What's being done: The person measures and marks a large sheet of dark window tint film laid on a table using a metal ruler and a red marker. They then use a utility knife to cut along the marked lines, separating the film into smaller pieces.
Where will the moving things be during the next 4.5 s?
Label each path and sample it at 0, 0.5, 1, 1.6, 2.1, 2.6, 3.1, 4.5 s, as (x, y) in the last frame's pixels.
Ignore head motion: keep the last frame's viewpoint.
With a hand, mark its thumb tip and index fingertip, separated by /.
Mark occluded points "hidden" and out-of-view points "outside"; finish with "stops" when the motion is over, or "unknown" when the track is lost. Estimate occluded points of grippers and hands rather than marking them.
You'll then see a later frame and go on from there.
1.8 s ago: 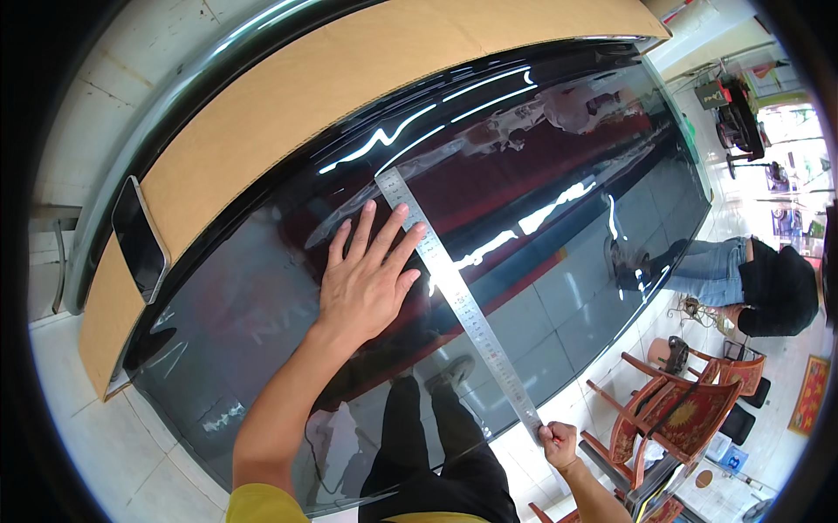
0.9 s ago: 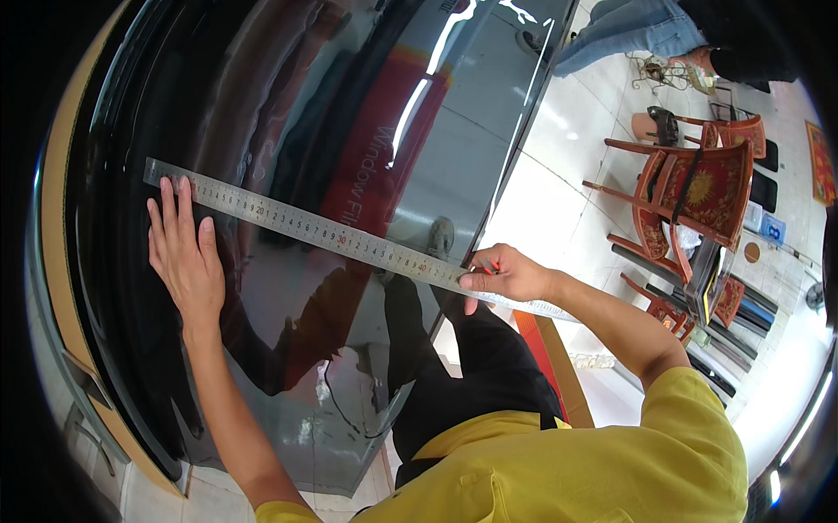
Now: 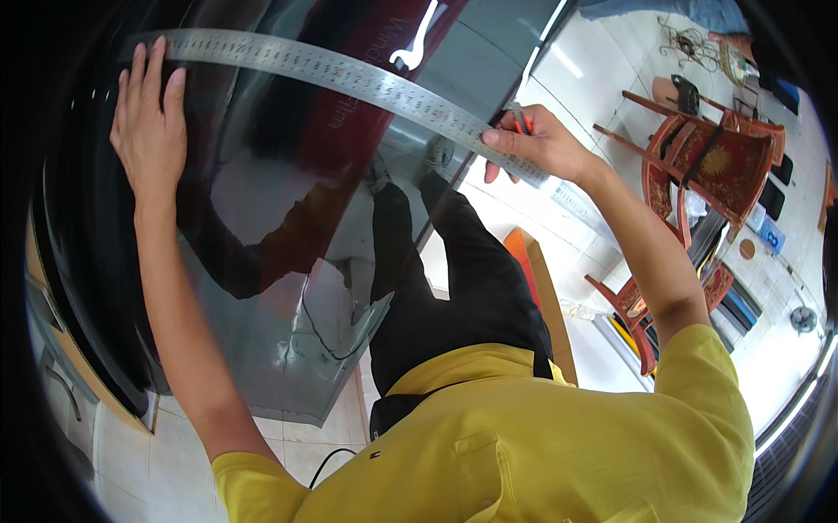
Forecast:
long steel ruler: (386, 92) (399, 103) (398, 105) (391, 106) (394, 105) (393, 105) (341, 83) (311, 76)
red utility knife: (521, 123) (515, 125) (512, 118) (514, 122) (512, 121) (523, 131) (516, 131) (532, 147)
left hand: (178, 74)/(164, 37) (172, 76)/(158, 41) (171, 77)/(156, 43) (173, 79)/(163, 45) (172, 79)/(163, 45) (173, 81)/(163, 45) (172, 83)/(162, 45) (195, 88)/(173, 47)
right hand: (478, 134)/(483, 154) (489, 150)/(482, 163) (496, 154)/(484, 159) (488, 146)/(478, 162) (487, 144)/(481, 162) (506, 159)/(481, 163) (487, 144)/(484, 162) (504, 162)/(502, 174)

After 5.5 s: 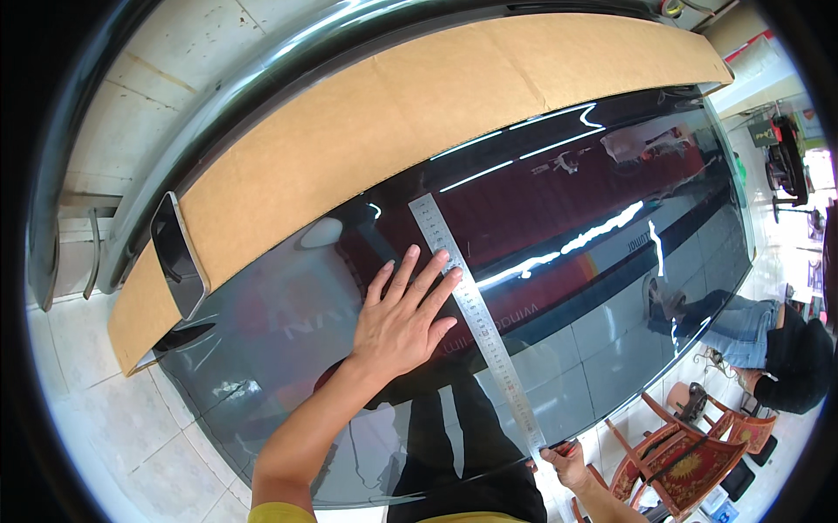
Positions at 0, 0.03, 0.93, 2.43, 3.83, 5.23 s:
long steel ruler: (491, 344) (491, 344) (489, 349) (485, 349) (495, 364) (494, 353)
dark window tint film sheet: (465, 307) (465, 307) (465, 307) (468, 303) (489, 377) (489, 377)
left hand: (447, 321)/(456, 273) (446, 321)/(456, 273) (445, 320)/(455, 271) (324, 212)/(303, 189) (434, 290)/(446, 258) (433, 291)/(447, 254)

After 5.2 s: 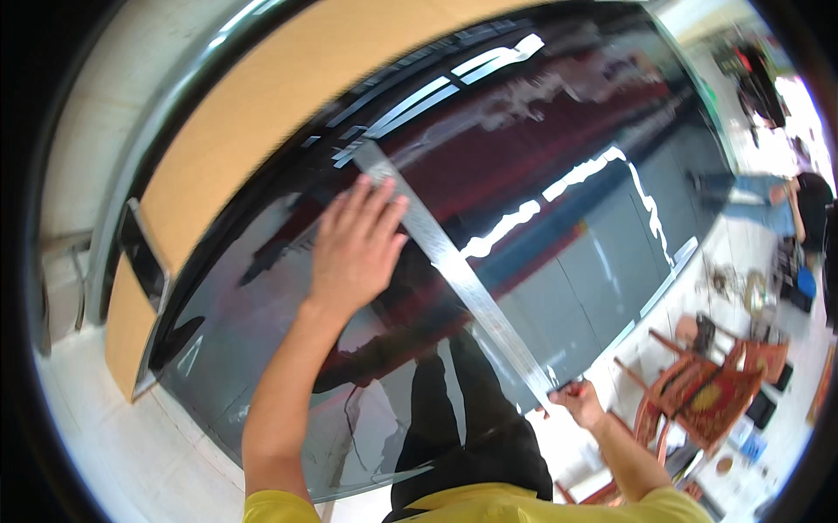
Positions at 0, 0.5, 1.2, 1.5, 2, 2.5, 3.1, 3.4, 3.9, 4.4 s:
long steel ruler: (475, 297) (508, 346) (504, 343) (505, 345) (510, 354) (513, 358) (506, 347) (506, 345) (505, 346) (499, 343)
left hand: (394, 239)/(399, 197) (385, 220)/(399, 187) (383, 214)/(394, 182) (383, 213)/(394, 181) unknown

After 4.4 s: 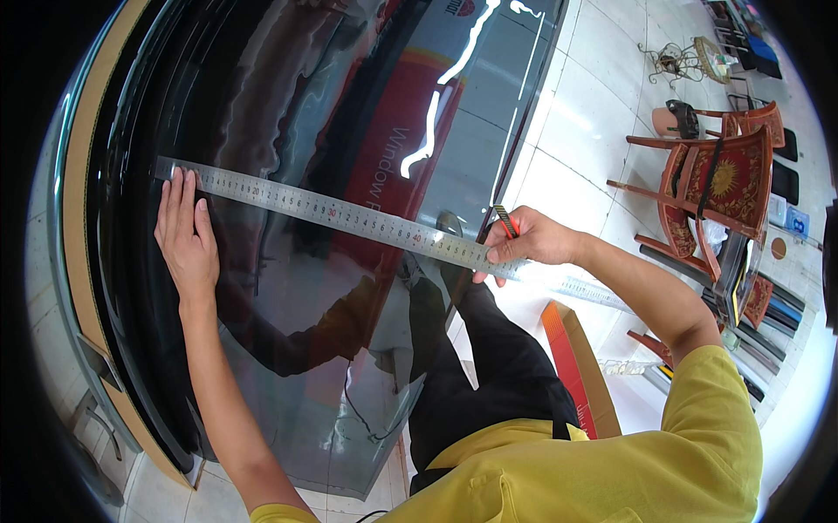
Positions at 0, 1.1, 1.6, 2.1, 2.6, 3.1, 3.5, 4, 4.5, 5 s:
long steel ruler: (382, 228) (321, 199) (317, 195) (326, 195) (328, 198) (320, 209) (325, 207) (317, 204) (312, 201) (350, 213)
red utility knife: (507, 224) (524, 227) (524, 230) (535, 230) (530, 229) (302, 125) (180, 145) (179, 147) (179, 148) (254, 164)
right hand: (488, 257)/(486, 267) (503, 253)/(507, 259) (506, 255)/(507, 258) (515, 255)/(522, 259) (513, 252)/(518, 256) (305, 144)/(296, 128) (188, 148)/(203, 142) (188, 147)/(200, 141) (193, 155)/(203, 144) (281, 176)/(285, 165)

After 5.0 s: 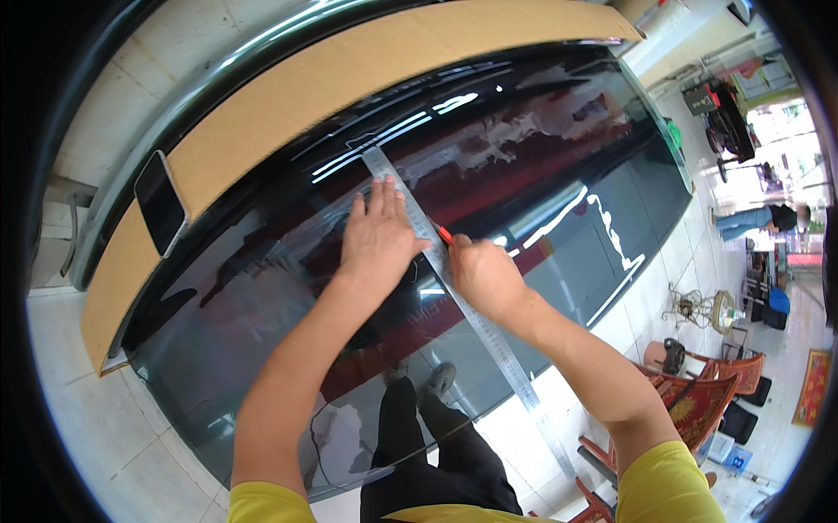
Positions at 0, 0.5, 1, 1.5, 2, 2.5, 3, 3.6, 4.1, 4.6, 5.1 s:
long steel ruler: (477, 316) (470, 317) (477, 338) (489, 344) (634, 313) (660, 339) (459, 355) (325, 404) (284, 420) (288, 403) (282, 393)
red utility knife: (444, 235) (519, 371) (564, 389) (522, 400) (584, 432) (573, 464) (460, 518) (411, 518) (389, 497) (398, 490) (397, 495)
dark window tint film sheet: (426, 268) (426, 268) (426, 268) (426, 268) (357, 322) (349, 341) (270, 376) (277, 380) stops
left hand: (422, 243)/(395, 193) (414, 237)/(386, 186) (408, 234)/(383, 183) (416, 248)/(399, 199) (533, 374)/(534, 367) (553, 378)/(548, 387) (309, 473)/(308, 457) (281, 451)/(280, 435) (233, 378)/(214, 352) (244, 379)/(228, 350) (235, 378)/(238, 376)
right hand: (458, 261)/(462, 255) (528, 394)/(528, 377) (568, 408)/(569, 402) (515, 409)/(523, 394) (568, 427)/(581, 420) (557, 452)/(568, 451) (445, 510)/(453, 508) (397, 515)/(403, 509) (377, 493)/(385, 495) (385, 486)/(396, 495) (386, 488)/(396, 498)

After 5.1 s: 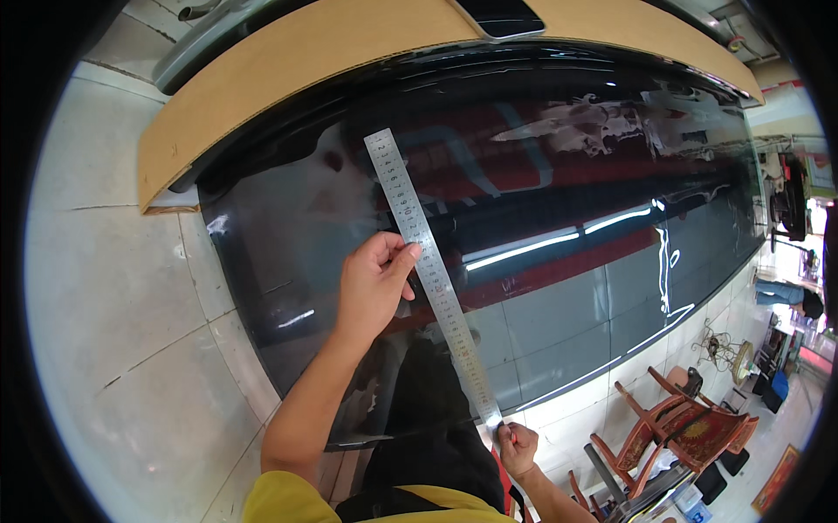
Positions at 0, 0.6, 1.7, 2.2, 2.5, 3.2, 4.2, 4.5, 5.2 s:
long steel ruler: (440, 290) (419, 306) (472, 337) (479, 365) (483, 366) (484, 366) stops
red utility knife: (509, 435) (505, 433) (504, 425) (509, 415) (512, 411) (517, 403) stops
left hand: (416, 249)/(413, 250) (387, 269)/(388, 275) (440, 218)/(444, 183) (437, 208)/(437, 172) stops
right hand: (500, 426)/(505, 440) (496, 432)/(500, 440) (492, 415)/(499, 432) (495, 408)/(494, 421) (500, 406)/(495, 417) (504, 408)/(490, 408) stops

